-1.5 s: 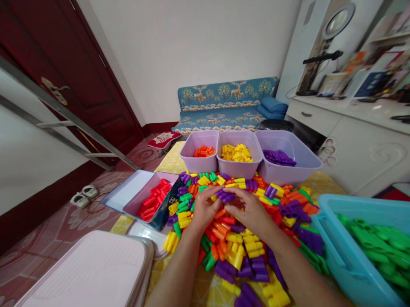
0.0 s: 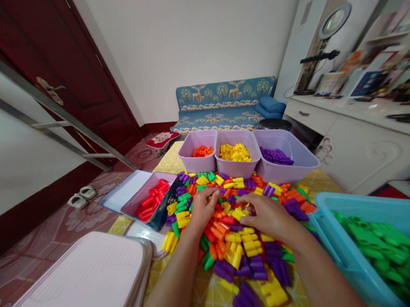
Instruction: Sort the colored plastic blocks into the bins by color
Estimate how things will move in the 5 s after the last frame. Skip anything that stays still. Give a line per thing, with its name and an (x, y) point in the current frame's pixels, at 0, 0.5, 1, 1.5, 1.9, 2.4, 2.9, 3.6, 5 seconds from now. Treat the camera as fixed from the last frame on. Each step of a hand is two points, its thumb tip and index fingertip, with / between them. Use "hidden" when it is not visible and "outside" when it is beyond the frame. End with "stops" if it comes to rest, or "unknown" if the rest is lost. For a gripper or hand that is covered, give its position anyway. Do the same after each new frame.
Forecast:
yellow plastic block: hidden hidden hidden hidden (234, 203) (231, 199) (230, 197) (242, 160) hidden
left hand: (219, 192)/(222, 191) (219, 191)/(223, 192) (219, 192)/(223, 192) (218, 194)/(222, 192) (227, 205)/(229, 194) (224, 202)/(228, 198) (225, 202)/(228, 201) (222, 196)/(224, 195) (220, 198)/(221, 182)
right hand: (243, 216)/(238, 203) (242, 208)/(237, 192) (251, 234)/(241, 228) (244, 200)/(241, 188) (236, 208)/(228, 193) (230, 202)/(229, 204) (229, 199)/(228, 198) (252, 182)/(255, 167) (239, 200)/(235, 197)

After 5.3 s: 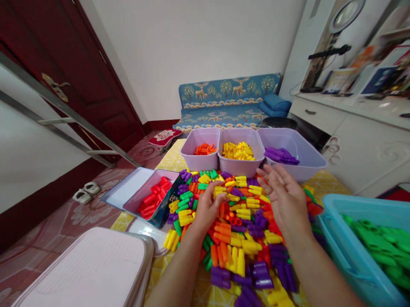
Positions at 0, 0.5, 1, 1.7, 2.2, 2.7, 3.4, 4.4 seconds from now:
yellow plastic block: (220, 191) (226, 196) (240, 207) (246, 198) (244, 166) hidden hidden hidden
orange plastic block: hidden hidden hidden (227, 215) (229, 194) (230, 196) (227, 190) hidden
left hand: (224, 194)/(224, 184) (229, 197)/(226, 180) (220, 190)/(224, 186) (232, 229)/(229, 204) (228, 198)/(227, 191) (228, 194)/(230, 199) (227, 193)/(223, 189) (211, 172)/(210, 163)
right hand: (269, 175)/(269, 165) (226, 204)/(223, 189) (244, 209)/(240, 200) (251, 201)/(247, 192) (253, 184)/(256, 169) (234, 200)/(232, 190) (229, 211)/(228, 194) (228, 217)/(225, 208)

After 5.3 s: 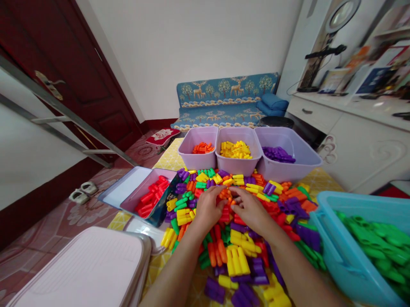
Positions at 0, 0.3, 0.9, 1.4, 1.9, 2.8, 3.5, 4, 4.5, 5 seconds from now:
red plastic block: hidden hidden (226, 194) (171, 174) hidden hidden hidden hidden hidden hidden
left hand: (225, 200)/(228, 187) (223, 190)/(226, 185) (221, 191)/(223, 186) (173, 176)/(177, 176) (214, 189)/(211, 183) (225, 203)/(219, 180) (226, 196)/(220, 185) (229, 200)/(228, 192) (227, 199)/(227, 192) (234, 207)/(231, 187)
right hand: (234, 206)/(227, 189) (228, 209)/(230, 206) (228, 199)/(226, 195) (229, 195)/(229, 190) (238, 196)/(238, 192) (231, 208)/(230, 185) (225, 200)/(222, 188) (231, 196)/(227, 194) (273, 173)/(287, 153) (240, 204)/(231, 189)

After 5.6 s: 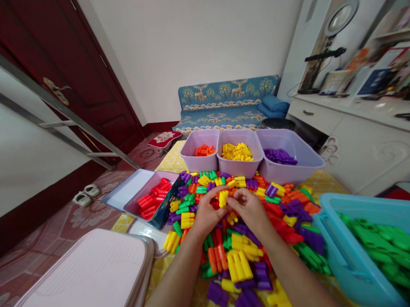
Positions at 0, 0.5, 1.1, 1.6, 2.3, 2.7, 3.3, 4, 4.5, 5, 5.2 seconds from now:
yellow plastic block: (223, 199) (220, 203) (236, 202) hidden hidden hidden hidden hidden hidden hidden hidden
yellow plastic block: hidden hidden hidden hidden hidden (231, 193) (235, 195) (237, 195) (238, 201) (236, 166) hidden
left hand: (231, 204)/(227, 187) (223, 205)/(228, 187) (220, 195)/(219, 184) (220, 195)/(223, 193) (226, 202)/(227, 197) (227, 202)/(227, 198) (226, 205)/(226, 191) (231, 202)/(232, 198) (220, 195)/(224, 190) stops
right hand: (227, 198)/(234, 199) (230, 202)/(226, 185) (239, 207)/(234, 198) (245, 185)/(247, 172) (240, 191)/(238, 180) (231, 195)/(229, 191) (235, 200)/(231, 197) (234, 193)/(234, 197) (237, 201)/(237, 198) (253, 182)/(256, 164) (244, 189)/(242, 178)

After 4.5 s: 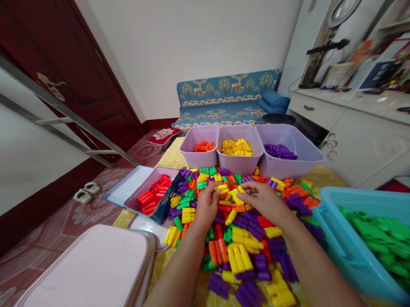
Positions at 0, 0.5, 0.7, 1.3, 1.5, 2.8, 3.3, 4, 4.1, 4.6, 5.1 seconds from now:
yellow plastic block: (238, 195) (237, 161) hidden hidden hidden hidden hidden hidden hidden hidden hidden
green plastic block: hidden hidden hidden hidden hidden (208, 172) (208, 172) (211, 177) (213, 180) (225, 187) (227, 193)
left hand: (220, 190)/(224, 185) (222, 190)/(224, 184) (222, 189)/(224, 184) (223, 190)/(226, 185) (222, 190)/(225, 185) (220, 189)/(224, 183) (217, 177)/(212, 165) (215, 180)/(217, 177) (218, 182)/(220, 179) (222, 182)/(224, 180) (217, 182)/(219, 181)
right hand: (237, 195)/(237, 193) (253, 177)/(257, 158) (244, 184)/(242, 173) (236, 197)/(232, 192) (237, 197)/(235, 191) (230, 191)/(230, 176) (231, 196)/(229, 193) (231, 196)/(229, 192) (231, 196)/(228, 192) (227, 195)/(228, 184) (231, 198)/(233, 198)

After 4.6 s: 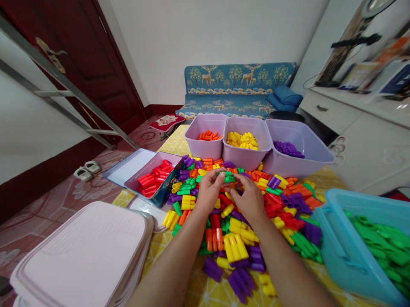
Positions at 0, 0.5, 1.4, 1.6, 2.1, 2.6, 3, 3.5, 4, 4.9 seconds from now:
green plastic block: (229, 177) (231, 184) (231, 179) (233, 181) (333, 166) hidden hidden hidden hidden hidden
purple plastic block: hidden hidden hidden hidden (246, 177) (246, 177) (246, 177) (253, 180) (289, 145) hidden
left hand: (226, 173)/(227, 171) (221, 172)/(222, 172) (227, 177)/(227, 171) (229, 178)/(229, 176) (219, 172)/(224, 175) (218, 172)/(222, 175) (218, 172)/(222, 175) (218, 172)/(223, 176) (218, 172)/(223, 176) (222, 178)/(221, 175)
right hand: (229, 187)/(231, 176) (233, 190)/(235, 190) (230, 185)/(230, 176) (229, 187)/(227, 179) (324, 164)/(323, 166) (283, 167)/(275, 160) (235, 192)/(236, 180) (250, 181)/(248, 172) (282, 160)/(284, 152) (235, 202)/(236, 180)

